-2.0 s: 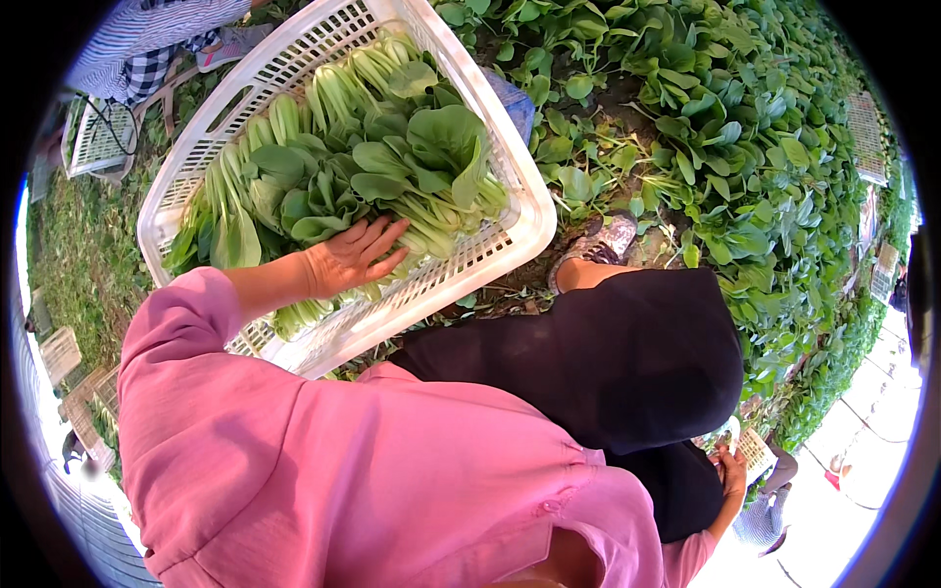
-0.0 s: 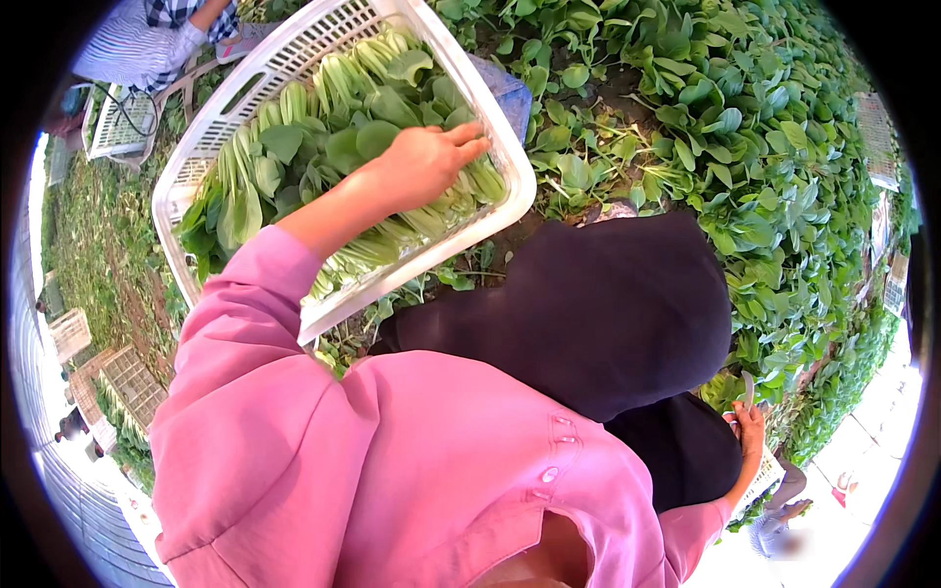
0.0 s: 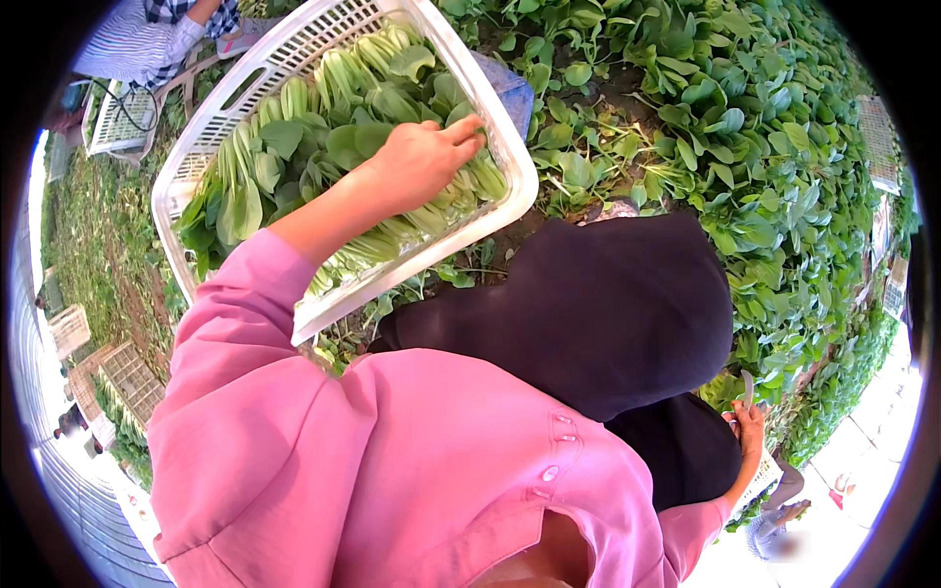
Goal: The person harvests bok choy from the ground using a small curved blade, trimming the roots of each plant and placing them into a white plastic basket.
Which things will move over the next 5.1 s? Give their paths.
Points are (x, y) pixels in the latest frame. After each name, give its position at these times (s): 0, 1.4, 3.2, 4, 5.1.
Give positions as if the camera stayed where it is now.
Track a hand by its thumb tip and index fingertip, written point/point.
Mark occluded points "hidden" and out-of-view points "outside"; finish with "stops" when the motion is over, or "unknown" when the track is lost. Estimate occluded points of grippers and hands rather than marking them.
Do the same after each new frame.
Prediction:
small curved knife: (747, 392) (747, 385) hidden (498, 309) (672, 242)
dark folding stool: hidden hidden (558, 368) (532, 359) (585, 332)
left hand: (449, 163)/(466, 146) (418, 205)/(442, 188) (393, 158)/(399, 159) (373, 233)/(368, 221) (479, 187)/(479, 180)
right hand: (739, 403)/(735, 401) (741, 395)/(736, 393) (584, 321)/(581, 322) (495, 336)/(499, 337) (660, 248)/(653, 251)

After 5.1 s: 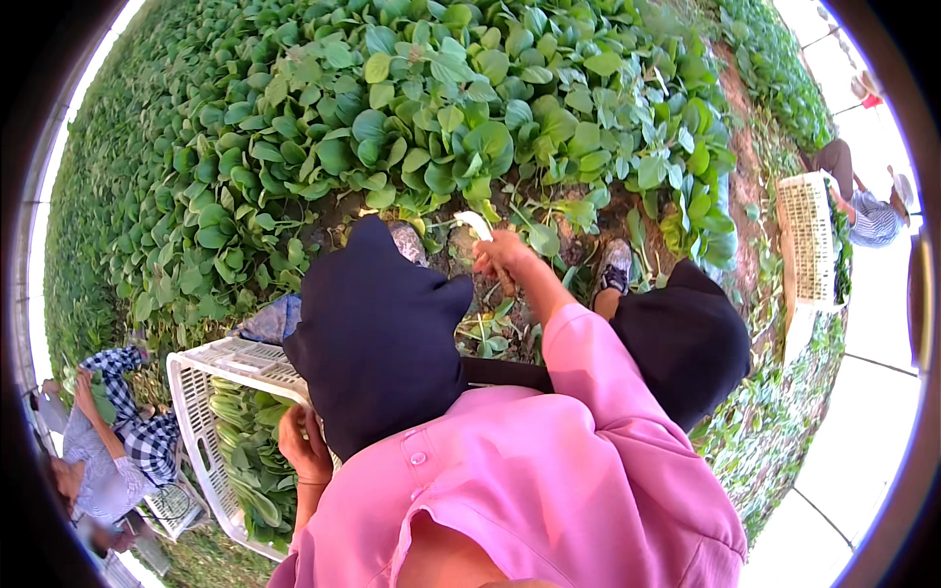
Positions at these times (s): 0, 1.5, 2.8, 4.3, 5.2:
small curved knife: (478, 228) (479, 235) (484, 183) (504, 205) (447, 196)
bunch of bok choy: hidden (436, 162) (414, 180) (440, 232) (388, 203)
left hand: (297, 412)/(297, 406) (446, 200)/(453, 189) (426, 189)/(446, 162) (457, 242)/(457, 225) (393, 213)/(402, 192)
right hand: (475, 247)/(478, 251) (482, 237)/(480, 247) (483, 188)/(482, 201) (493, 203)/(487, 215) (439, 206)/(443, 221)

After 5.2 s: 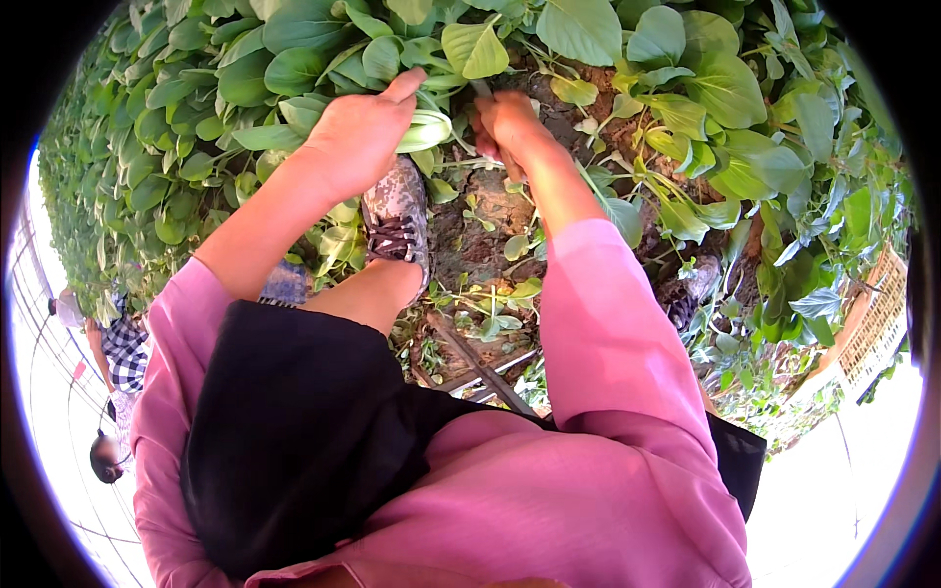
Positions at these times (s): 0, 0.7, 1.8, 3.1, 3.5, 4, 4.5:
small curved knife: (484, 96) (701, 159) (495, 76) (464, 75) (582, 155) (502, 174) (586, 177)
bunch of bok choy: (368, 129) (369, 213) (372, 95) (324, 182) (353, 241) (374, 236) (386, 233)
left hand: (376, 146)/(395, 107) (382, 225)/(409, 171) (380, 113)/(389, 88) (346, 205)/(347, 133) (373, 245)/(393, 206) (408, 251)/(414, 221) (408, 249)/(436, 197)
right hand: (467, 111)/(471, 135) (633, 169)/(651, 150) (484, 68)/(481, 88) (446, 57)/(448, 60) (569, 174)/(554, 167) (467, 192)/(476, 197) (563, 202)/(582, 199)

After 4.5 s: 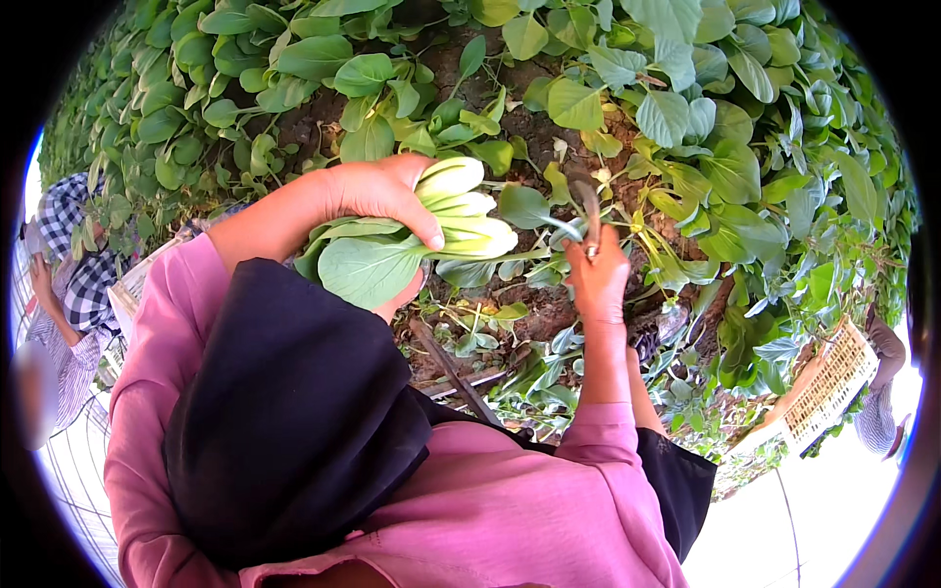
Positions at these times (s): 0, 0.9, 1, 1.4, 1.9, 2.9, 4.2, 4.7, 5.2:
small curved knife: (591, 218) (598, 191) (593, 176) (467, 159) (441, 148) (521, 151) (436, 68) (445, 92) (540, 103)
bunch of bok choy: (412, 228) (458, 251) (451, 228) (349, 178) (337, 212) (382, 242) (328, 141) (328, 155) (319, 186)
left hand: (435, 247)/(462, 205) (473, 269)/(483, 227) (460, 242)/(474, 203) (354, 198)/(362, 159) (350, 230)/(363, 173) (385, 285)/(428, 217) (344, 159)/(344, 116) (348, 173)/(348, 120) (322, 213)/(342, 120)
right hand: (567, 236)/(583, 237) (583, 195)/(567, 196) (580, 179)/(563, 179) (469, 176)/(469, 196) (447, 160)/(454, 180) (503, 168)/(502, 151) (443, 81)/(452, 101) (448, 93)/(465, 106) (489, 120)/(500, 117)

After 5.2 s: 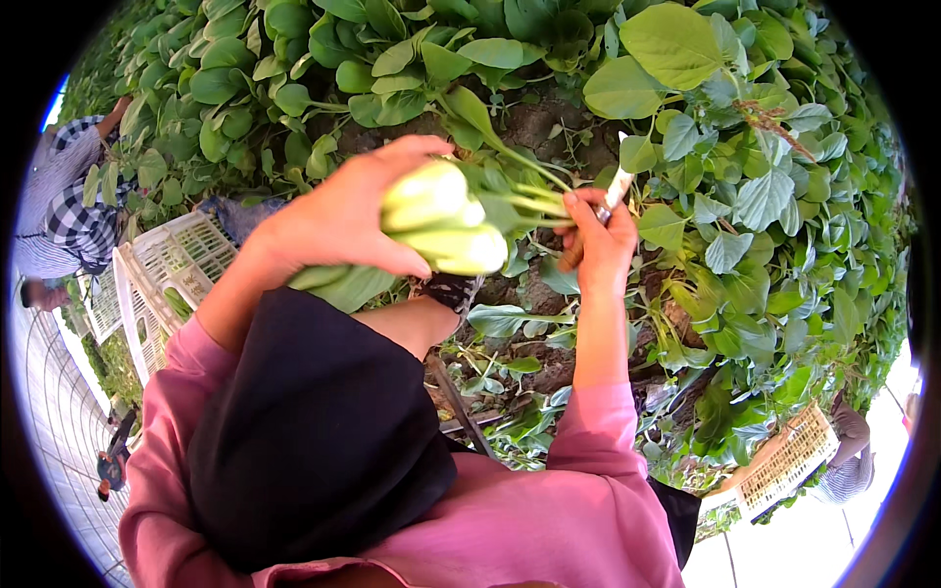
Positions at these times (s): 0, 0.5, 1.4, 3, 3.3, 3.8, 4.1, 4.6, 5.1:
small curved knife: (613, 194) (535, 222) (752, 202) (515, 134) (590, 160) (584, 232) (636, 228) (558, 237) (554, 175)
bunch of bok choy: (412, 228) (423, 251) (524, 170) (457, 89) (449, 179) (445, 256) (393, 200) (421, 251) (408, 225)
tall broad-leaved weed: (720, 125) (720, 125) (748, 194) (752, 177) stops
left hand: (413, 258)/(447, 166) (418, 242)/(472, 217) (526, 183)/(551, 155) (462, 93)/(483, 67) (454, 206)/(495, 141) (452, 295)/(496, 231) (399, 251)/(450, 121) (417, 239)/(478, 189) (383, 125)/(445, 142)
right hand: (565, 197)/(572, 195) (499, 247)/(507, 242) (759, 185)/(747, 175) (511, 143)/(511, 167) (583, 154)/(567, 148) (571, 223)/(569, 209) (589, 234)/(606, 216) (513, 278)/(521, 240) (518, 206)/(518, 176)

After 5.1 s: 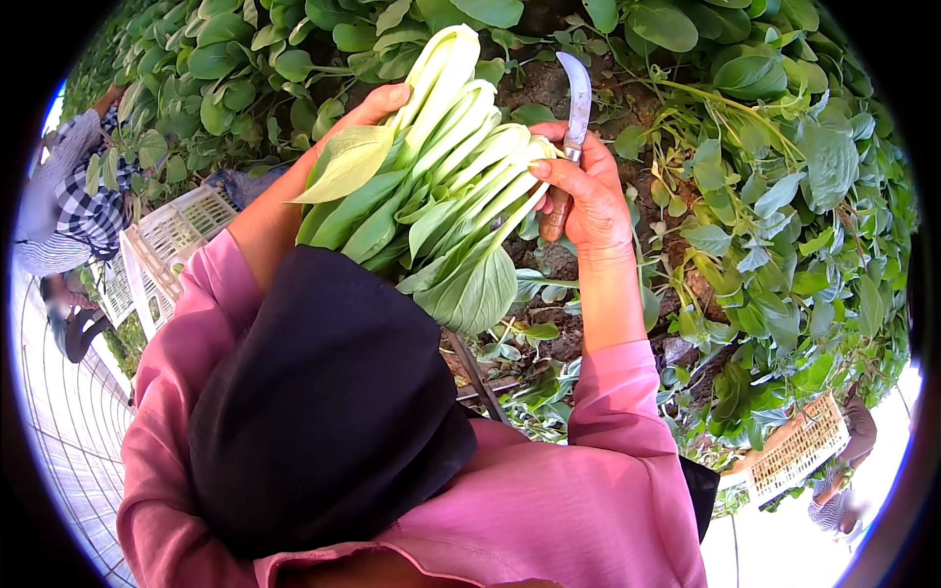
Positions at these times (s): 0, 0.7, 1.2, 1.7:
small curved knife: (575, 132) (863, 501) outside outside
bunch of bok choy: (419, 184) (511, 446) outside hidden
right hand: (536, 164)/(537, 133) (769, 528)/(864, 438) outside outside

